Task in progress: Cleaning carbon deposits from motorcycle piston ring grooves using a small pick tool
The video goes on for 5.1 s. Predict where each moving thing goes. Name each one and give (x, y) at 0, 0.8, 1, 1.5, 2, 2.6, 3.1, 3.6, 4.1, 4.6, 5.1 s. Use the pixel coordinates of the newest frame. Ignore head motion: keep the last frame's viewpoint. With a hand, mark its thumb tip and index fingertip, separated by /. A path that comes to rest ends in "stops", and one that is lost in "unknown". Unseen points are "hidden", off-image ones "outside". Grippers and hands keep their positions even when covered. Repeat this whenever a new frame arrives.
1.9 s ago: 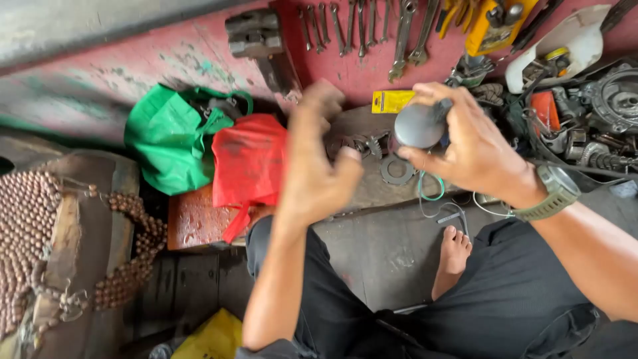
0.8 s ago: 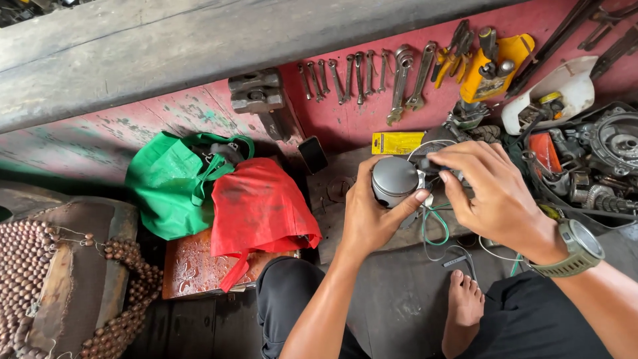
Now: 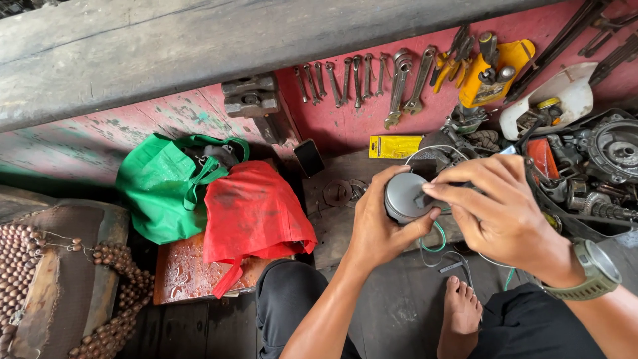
gray metal piston: (408, 196) (411, 201) (410, 200) (409, 200) (409, 202) (411, 205) (414, 205) (417, 205) (412, 205) (418, 209) (422, 212)
flat blue-steel scraping tool with dark tip: (446, 189) (461, 162) (458, 162) (457, 163) (457, 154) (456, 155) (457, 160) (461, 155) (447, 170) (459, 162) (463, 158)
left hand: (434, 218)/(405, 168) (441, 220)/(410, 173) (439, 222)/(408, 171) (437, 219)/(404, 169) (437, 219)/(401, 172) (437, 224)/(407, 176) (442, 226)/(409, 175) (445, 225)/(412, 178) (435, 224)/(410, 174) (441, 230)/(414, 176) (447, 230)/(420, 180)
right hand: (452, 195)/(430, 191) (452, 184)/(430, 175) (448, 186)/(425, 179) (445, 190)/(424, 180) (446, 185)/(425, 177) (440, 193)/(420, 182) (443, 200)/(419, 191) (444, 191)/(424, 179) (423, 215)/(410, 203) (434, 206)/(421, 190) (440, 194)/(427, 180)

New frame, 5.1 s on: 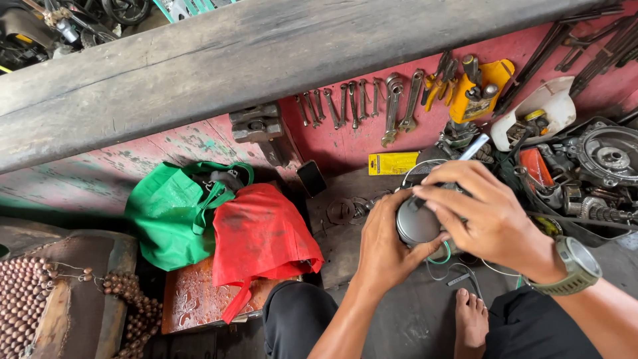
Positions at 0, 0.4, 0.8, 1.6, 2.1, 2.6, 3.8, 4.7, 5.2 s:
gray metal piston: (418, 222) (416, 220) (410, 216) (420, 223) (413, 222) (415, 217) (416, 222) (419, 219) (409, 213)
flat blue-steel scraping tool with dark tip: (451, 171) (447, 177) (439, 183) (456, 170) (446, 181) (436, 193) (442, 181) (452, 171) (441, 181)
right hand: (433, 205)/(419, 192) (428, 215)/(416, 204) (425, 225)/(407, 215) (433, 206)/(419, 196) (424, 221)/(409, 211) (423, 243)/(402, 229) (424, 217)/(409, 210) (427, 207)/(415, 198) (424, 222)/(406, 211)

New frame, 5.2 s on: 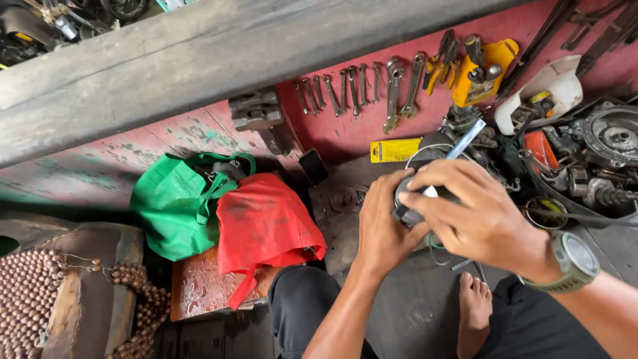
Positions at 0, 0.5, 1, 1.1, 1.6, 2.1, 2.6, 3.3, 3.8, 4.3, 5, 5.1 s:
flat blue-steel scraping tool with dark tip: (442, 168) (449, 167) (449, 153) (451, 152) (448, 149) (442, 145) (447, 171) (448, 171) (451, 168) (450, 161) (451, 163) (442, 175)
left hand: (437, 219)/(409, 172) (438, 222)/(411, 175) (436, 219)/(414, 169) (436, 216)/(415, 167) (435, 218)/(411, 169) (441, 219)/(412, 167) (433, 225)/(414, 175) (434, 226)/(415, 176) (437, 226)/(414, 178) (441, 228)/(409, 178) (429, 222)/(405, 170) (421, 225)/(405, 169)
right hand: (425, 209)/(406, 198) (433, 207)/(411, 196) (436, 187)/(419, 176) (436, 186)/(419, 175) (432, 183)/(414, 169) (433, 175)/(411, 168) (431, 204)/(415, 194) (434, 204)/(414, 193) (437, 204)/(418, 192) (436, 191)/(418, 178) (433, 196)/(417, 184) (428, 215)/(408, 200)

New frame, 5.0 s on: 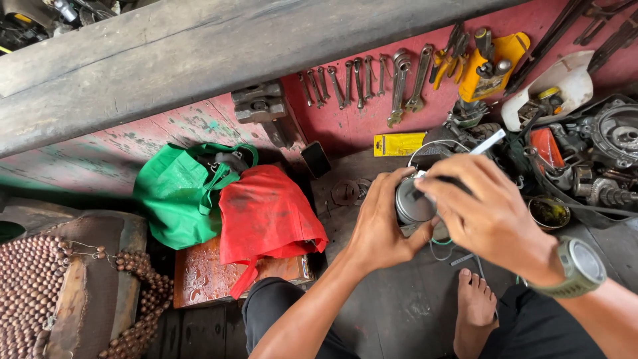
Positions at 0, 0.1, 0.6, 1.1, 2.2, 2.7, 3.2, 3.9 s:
flat blue-steel scraping tool with dark tip: (459, 163) (449, 174) (455, 159) (462, 163) (453, 167) (451, 170) (455, 165) (454, 170)
left hand: (432, 222)/(410, 168) (424, 224)/(410, 167) (433, 221)/(410, 171) (435, 222)/(413, 170) (435, 222)/(404, 172) stops
right hand: (438, 196)/(422, 183) (432, 215)/(413, 200) (434, 193)/(414, 179) (447, 194)/(430, 180) (444, 199)/(427, 184) (439, 202)/(427, 187) (443, 191)/(431, 179) (439, 205)/(428, 191)

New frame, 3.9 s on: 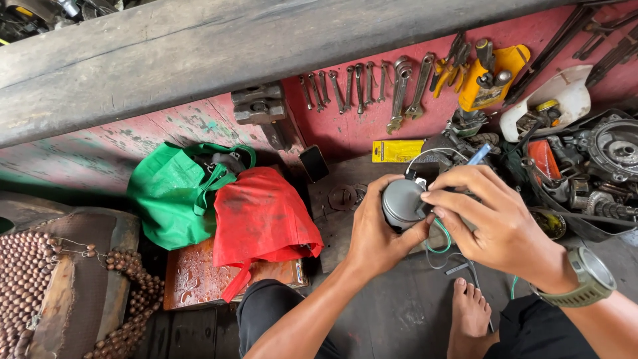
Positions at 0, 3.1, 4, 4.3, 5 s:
gray metal piston: (405, 203) (434, 189) (415, 196) (405, 198) (402, 198)
flat blue-steel scraping tool with dark tip: (455, 177) (450, 162) (451, 171) (446, 185) (443, 186)
left hand: (428, 222)/(400, 179) (516, 344)/(499, 291) (429, 227)/(413, 170) (427, 217)/(406, 178) (426, 215)/(402, 179)
right hand: (439, 212)/(428, 198) (424, 201)/(450, 144) (429, 206)/(448, 153) (443, 199)/(445, 170) (446, 199)/(440, 172)

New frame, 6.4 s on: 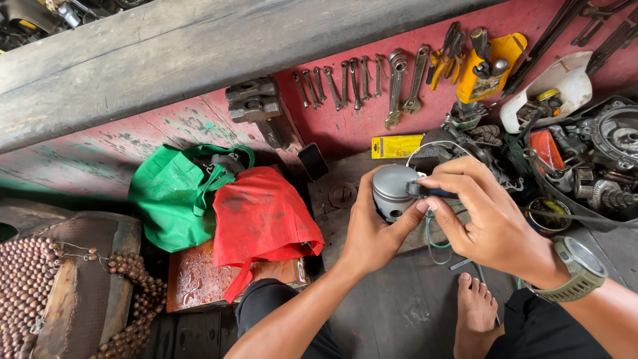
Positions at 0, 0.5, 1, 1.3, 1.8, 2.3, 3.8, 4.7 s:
gray metal piston: (396, 192) (397, 192) (397, 194) (398, 194) (388, 199) (387, 205) (389, 189) (392, 193)
flat blue-steel scraping tool with dark tip: (432, 191) (430, 185) (431, 182) (434, 178) (446, 171) (442, 173) (435, 175) (430, 178)
left hand: (423, 208)/(393, 172) (421, 209)/(397, 172) (421, 207)/(399, 172) (414, 208)/(398, 170) (381, 201)/(404, 170) (363, 192)/(403, 173) (380, 186)/(396, 156) (373, 187)/(391, 147)
right hand: (434, 200)/(428, 177) (440, 186)/(432, 171) (442, 182)/(437, 169) (445, 181)/(440, 166) (451, 180)/(449, 162) (449, 182)/(446, 165) (443, 183)/(443, 166) (441, 180)/(439, 168)

